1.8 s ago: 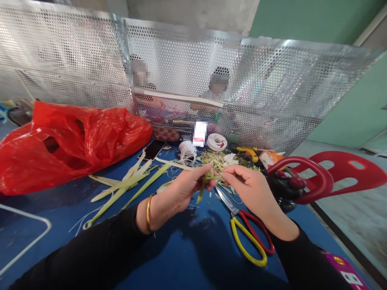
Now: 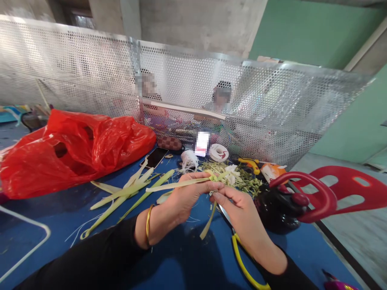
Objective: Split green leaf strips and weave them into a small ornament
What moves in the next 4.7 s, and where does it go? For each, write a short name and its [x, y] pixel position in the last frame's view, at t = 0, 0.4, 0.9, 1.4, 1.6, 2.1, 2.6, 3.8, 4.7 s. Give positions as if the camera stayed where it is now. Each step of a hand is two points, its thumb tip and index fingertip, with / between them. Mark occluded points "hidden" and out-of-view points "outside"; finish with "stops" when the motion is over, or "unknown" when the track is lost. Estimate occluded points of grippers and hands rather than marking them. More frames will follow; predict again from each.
pale green woven leaf-strip ornament: [213, 180] [213, 181] [218, 181] [219, 185] [219, 188] [223, 201] [223, 206] [220, 192] [221, 181]
left hand: [221, 185]/[213, 180] [221, 184]/[217, 181] [219, 177]/[218, 183] [220, 186]/[220, 186] [220, 188]/[219, 195] [231, 210]/[227, 219] [231, 220]/[225, 231] [222, 183]/[227, 197] [221, 179]/[222, 190]
right hand: [214, 193]/[212, 203] [213, 196]/[215, 209] [229, 185]/[227, 186] [223, 191]/[226, 203] [229, 189]/[229, 197] [219, 190]/[224, 197] [218, 191]/[222, 197] [235, 178]/[236, 195] [227, 178]/[224, 185]

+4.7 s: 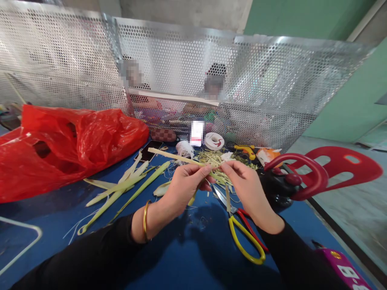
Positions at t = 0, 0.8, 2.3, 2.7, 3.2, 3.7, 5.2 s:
pale green woven leaf-strip ornament: [214, 168] [217, 181] [217, 179] [213, 175] [212, 176] [211, 176] [199, 176]
left hand: [214, 167]/[215, 177] [221, 177]/[221, 187] [222, 179]/[222, 191] [215, 169]/[214, 181] [214, 172]/[211, 183] [213, 170]/[210, 178] [209, 168]/[207, 177]
right hand: [220, 165]/[218, 172] [218, 171]/[224, 184] [219, 168]/[219, 178] [214, 176]/[219, 185] [216, 178]/[222, 189] [215, 179]/[221, 193] [208, 191]/[199, 192]

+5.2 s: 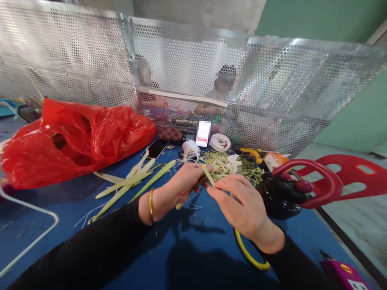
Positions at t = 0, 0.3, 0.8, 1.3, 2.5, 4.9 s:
pale green woven leaf-strip ornament: [207, 176] [203, 172] [206, 173] [218, 177] [218, 172] [220, 184]
left hand: [217, 168]/[215, 177] [211, 162]/[214, 166] [216, 165]/[217, 172] [225, 173]/[225, 183] [221, 172]/[219, 174] [226, 189]/[222, 192]
right hand: [217, 190]/[207, 191] [209, 191]/[203, 191] [206, 193]/[199, 189] [227, 172]/[227, 174] [226, 179]/[217, 179] unknown

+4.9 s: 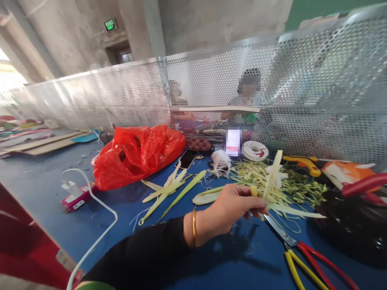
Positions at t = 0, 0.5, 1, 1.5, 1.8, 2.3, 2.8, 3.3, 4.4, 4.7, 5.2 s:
pale green woven leaf-strip ornament: [262, 198] [259, 196] [259, 191] [256, 187] [255, 186] [259, 190] [257, 190] [259, 190] [260, 189] [263, 193] [260, 196]
left hand: [271, 205]/[266, 208] [277, 201]/[265, 208] [265, 196]/[264, 202] [261, 190]/[260, 198] [259, 189]/[257, 195] [261, 196]/[259, 201] [258, 194]/[255, 201] [261, 196]/[253, 194] [260, 196]/[253, 196] [262, 200]/[254, 201] [260, 206]/[260, 211]

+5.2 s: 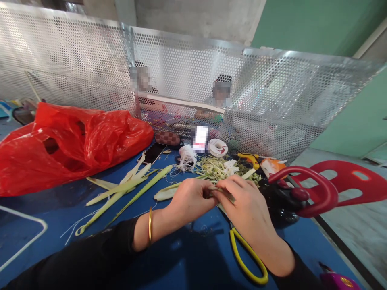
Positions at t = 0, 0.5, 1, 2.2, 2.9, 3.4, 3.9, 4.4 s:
pale green woven leaf-strip ornament: [215, 190] [221, 203] [223, 211] [219, 194] [220, 195] [207, 171] [206, 170] [200, 165]
left hand: [214, 198]/[214, 203] [218, 211]/[206, 210] [222, 224]/[206, 218] [223, 195]/[228, 204] [227, 198]/[226, 210] [214, 171]/[216, 178] [217, 181]/[218, 177] [211, 169]/[211, 171]
right hand: [218, 190]/[218, 192] [225, 182]/[230, 192] [237, 173]/[237, 181] [251, 165]/[251, 172] [225, 173]/[227, 183] [230, 172]/[229, 184] [203, 193]/[200, 205] [195, 217]/[195, 236]

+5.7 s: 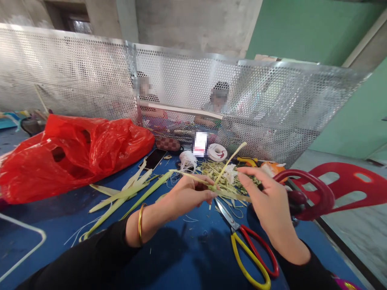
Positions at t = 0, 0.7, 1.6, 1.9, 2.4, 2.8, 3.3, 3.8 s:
pale green woven leaf-strip ornament: [215, 187] [219, 195] [224, 214] [225, 209] [202, 229] [202, 240] [198, 230] [200, 233]
left hand: [219, 195]/[218, 192] [223, 200]/[222, 206] [232, 230]/[227, 234] [230, 207]/[228, 220] [206, 222]/[208, 235] [207, 243]/[208, 254] [200, 225]/[203, 239] [205, 234]/[201, 239]
right hand: [238, 175]/[237, 173] [223, 186]/[234, 204] [221, 189]/[224, 197] [225, 181]/[223, 188] [209, 216]/[209, 231] [204, 225]/[211, 243] [211, 219]/[210, 235] [204, 242]/[206, 252]

